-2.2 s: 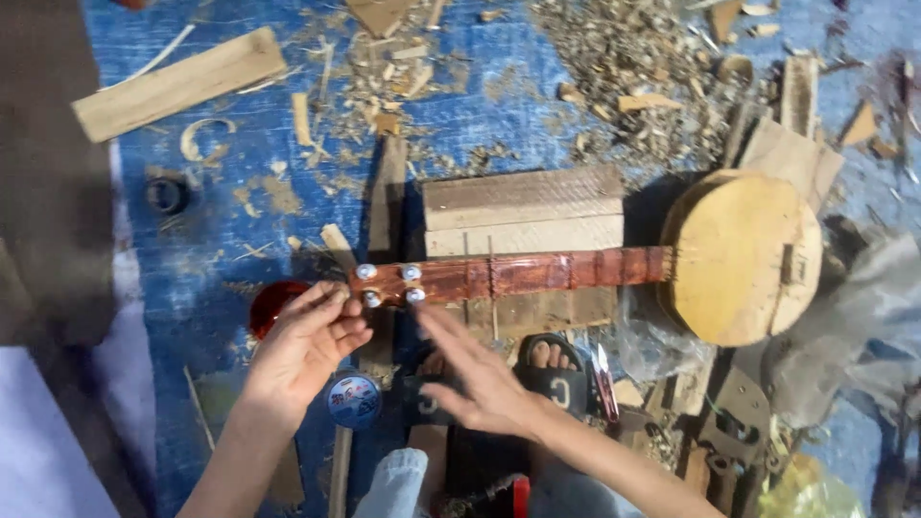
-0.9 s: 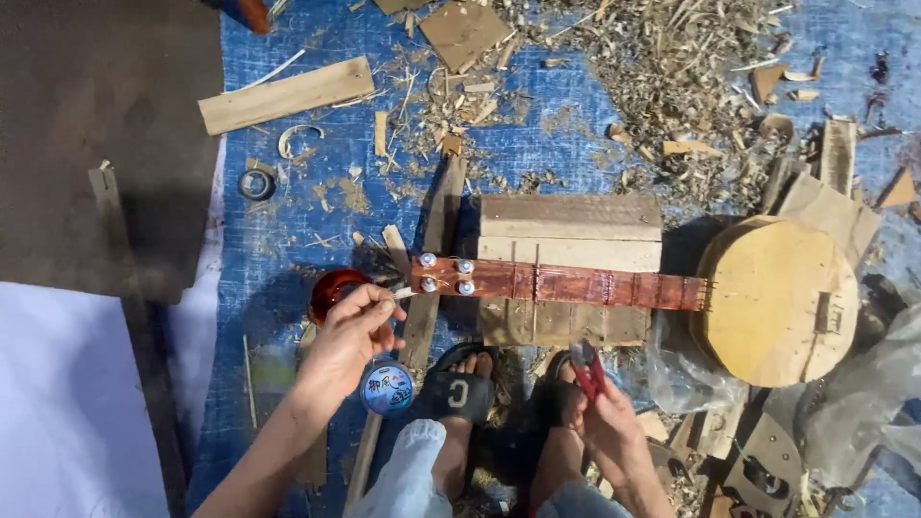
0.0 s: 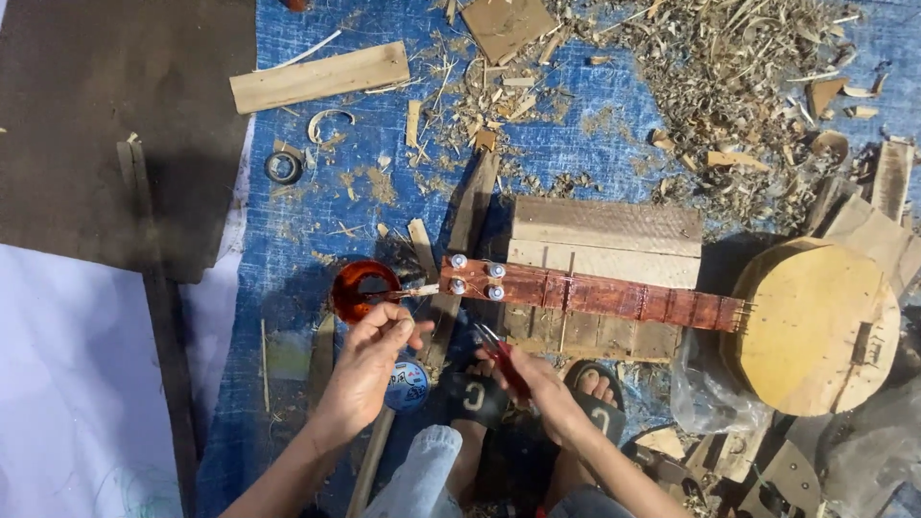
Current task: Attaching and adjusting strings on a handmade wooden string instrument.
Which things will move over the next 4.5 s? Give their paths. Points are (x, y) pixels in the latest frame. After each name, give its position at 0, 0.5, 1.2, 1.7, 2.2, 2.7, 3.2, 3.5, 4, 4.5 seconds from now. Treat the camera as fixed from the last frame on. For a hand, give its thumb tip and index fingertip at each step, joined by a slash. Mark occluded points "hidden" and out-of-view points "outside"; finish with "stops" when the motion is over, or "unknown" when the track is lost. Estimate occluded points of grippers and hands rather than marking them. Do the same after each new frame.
red-handled cutting pliers: (501, 358) (468, 328) hidden hidden hidden hidden hidden hidden hidden hidden
small wooden-handled paintbrush: (412, 292) (412, 292) (412, 292) (412, 292) (423, 292) (440, 335) stops
thin clear nylon string: hidden (426, 305) (437, 358) (445, 401) (445, 367) (445, 335) (445, 304) (464, 328) (480, 299) (495, 274)
left hand: (410, 325)/(412, 328) (411, 326)/(417, 327) (415, 332)/(418, 336) (450, 347)/(455, 340) (388, 284)/(379, 250) (424, 403)/(433, 388) (338, 387)/(351, 389) (488, 263)/(476, 242) (488, 259)/(486, 256) (486, 258)/(486, 256)
right hand: (515, 347)/(484, 372) (480, 325)/(457, 344) (540, 383)/(550, 365) (492, 329)/(484, 303) (478, 300)/(471, 301) (478, 306)/(473, 305) (477, 312)/(472, 304) (478, 312)/(475, 309) (484, 313)/(480, 310) (511, 296)/(501, 296)

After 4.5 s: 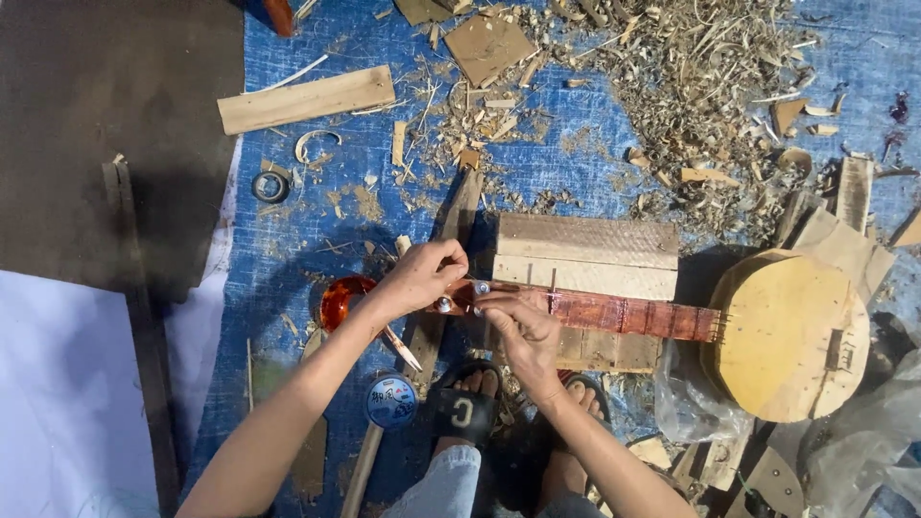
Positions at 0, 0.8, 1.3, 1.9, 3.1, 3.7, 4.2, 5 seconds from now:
thin clear nylon string: (473, 289) (483, 284) (482, 275) (480, 264) (478, 263) (476, 264) (473, 270) (470, 272)
right hand: (488, 311)/(478, 311) (512, 291)/(503, 290) (499, 272)/(494, 269) (487, 260)/(489, 262) (473, 276)/(476, 289) (478, 272)/(479, 285) (477, 272)/(474, 281) (469, 268)/(474, 274)

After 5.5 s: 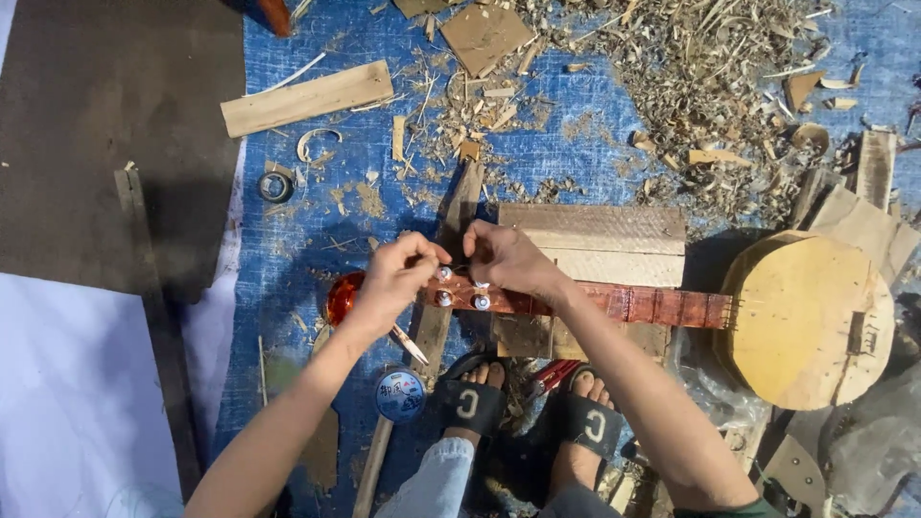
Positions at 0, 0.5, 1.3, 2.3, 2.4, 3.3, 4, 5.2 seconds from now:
thin clear nylon string: (455, 263) (410, 256) (399, 260) hidden hidden (399, 248) (452, 268) (444, 278)
left hand: (434, 262)/(440, 267) (361, 224)/(352, 227) (347, 244)/(341, 248) (346, 249)/(341, 252) (361, 241)/(367, 238) (381, 223)/(397, 239) (441, 288)/(437, 279) (432, 288)/(430, 278)
right hand: (475, 280)/(466, 260) (461, 274)/(458, 263) (556, 237)/(548, 227) (616, 416)/(606, 404) (633, 383)/(623, 367) (403, 258)/(406, 257) (465, 260)/(469, 255) (469, 271)/(471, 281)

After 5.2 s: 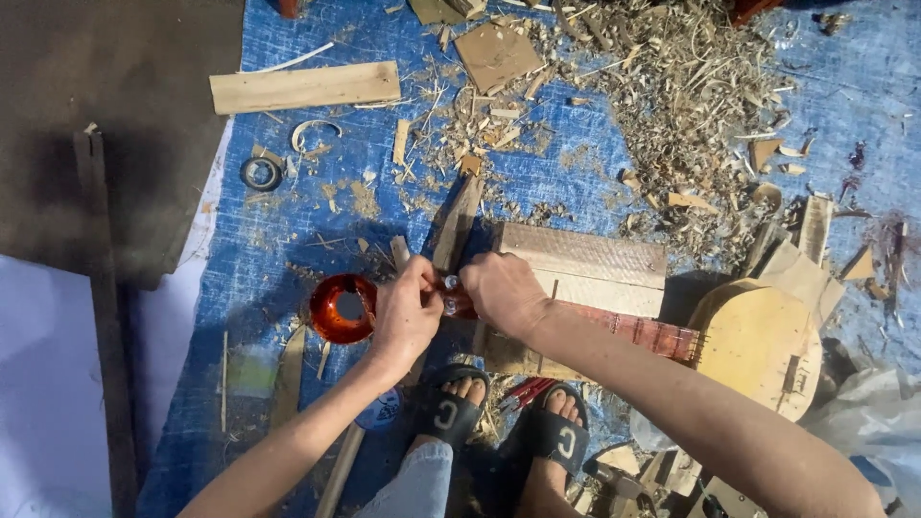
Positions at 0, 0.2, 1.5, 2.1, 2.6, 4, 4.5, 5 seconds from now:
thin clear nylon string: (449, 286) (448, 289) (454, 285) (453, 263) (462, 261) (483, 277) (472, 277) (471, 283)
left hand: (437, 296)/(437, 286) (437, 296)/(437, 284) (440, 295)/(440, 290) (448, 290)/(448, 273) (454, 290)/(453, 287) (462, 292)/(459, 293) stops
right hand: (475, 283)/(474, 292) (474, 289)/(475, 297) (463, 258)/(473, 267) (454, 227)/(449, 242) (477, 242)/(487, 249) (503, 242)/(507, 242) (481, 249)/(487, 252) (477, 273)/(474, 273)

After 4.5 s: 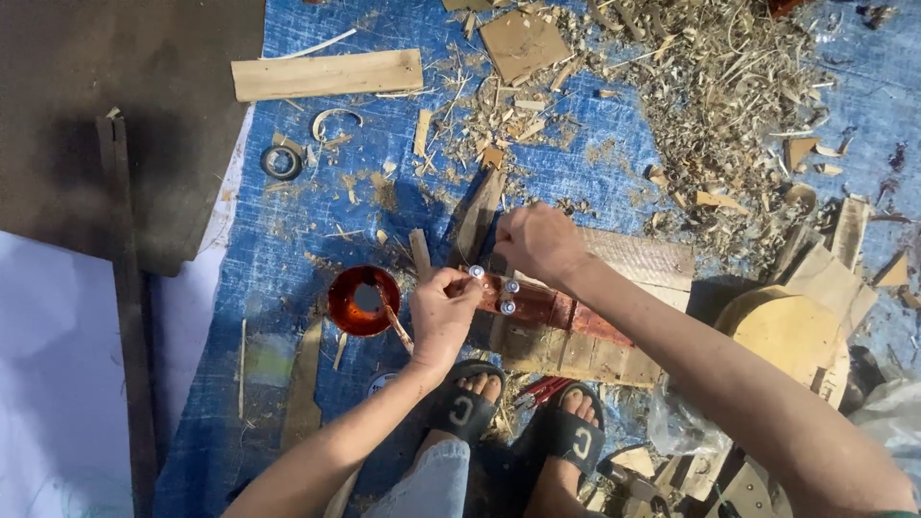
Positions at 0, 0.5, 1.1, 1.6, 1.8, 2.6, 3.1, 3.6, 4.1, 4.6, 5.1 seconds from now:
thin clear nylon string: (492, 273) (491, 280) (490, 283) (489, 284) (492, 283) (478, 285) (486, 287) (487, 289) (474, 283) (481, 291) (498, 299)
right hand: (503, 245)/(508, 248) (498, 269)/(494, 269) (502, 296)/(504, 282) (477, 269)/(509, 263) (489, 268)/(497, 278) (485, 288)/(492, 293) (488, 288)/(491, 291) (499, 303)/(500, 301) (465, 302)/(482, 275) (494, 309)/(489, 297) (528, 321)/(517, 307)

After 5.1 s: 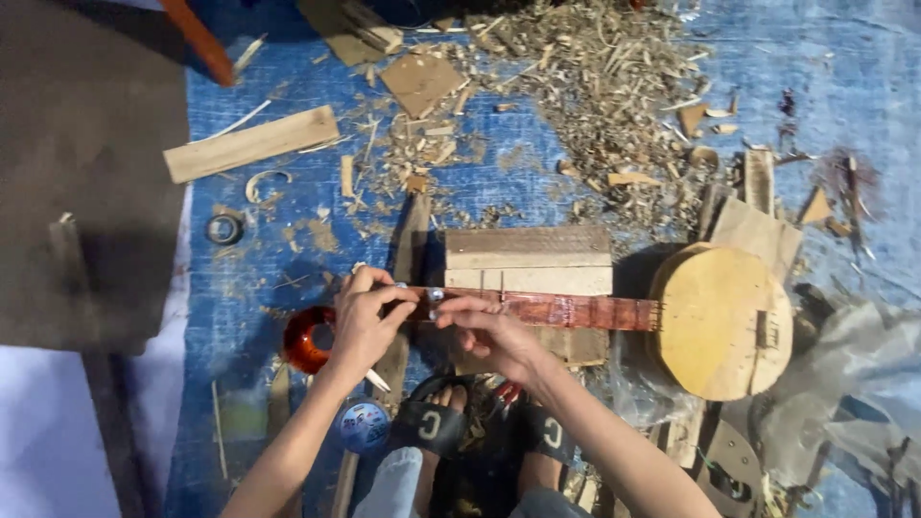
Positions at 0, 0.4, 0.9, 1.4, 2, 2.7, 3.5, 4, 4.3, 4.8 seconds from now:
thin clear nylon string: (426, 304) (430, 267) (419, 284) (420, 289) (417, 288) (416, 283) (408, 273) (387, 264) (370, 264) (351, 267)
left hand: (412, 305)/(413, 301) (418, 303)/(416, 302) (417, 301)/(414, 303) (418, 301)/(416, 303) (417, 302)/(415, 302) (415, 300)/(414, 302) (414, 297)/(410, 300) (413, 293)/(408, 286) (412, 297)/(404, 282) (414, 292)/(389, 283)
right hand: (455, 316)/(443, 307) (448, 277)/(445, 279) (428, 275)/(427, 280) (423, 288)/(424, 290) (419, 287)/(425, 285) (418, 275)/(421, 280) (407, 254)/(409, 261) (378, 244)/(382, 249) (362, 245)/(364, 252) (348, 246)/(346, 248)

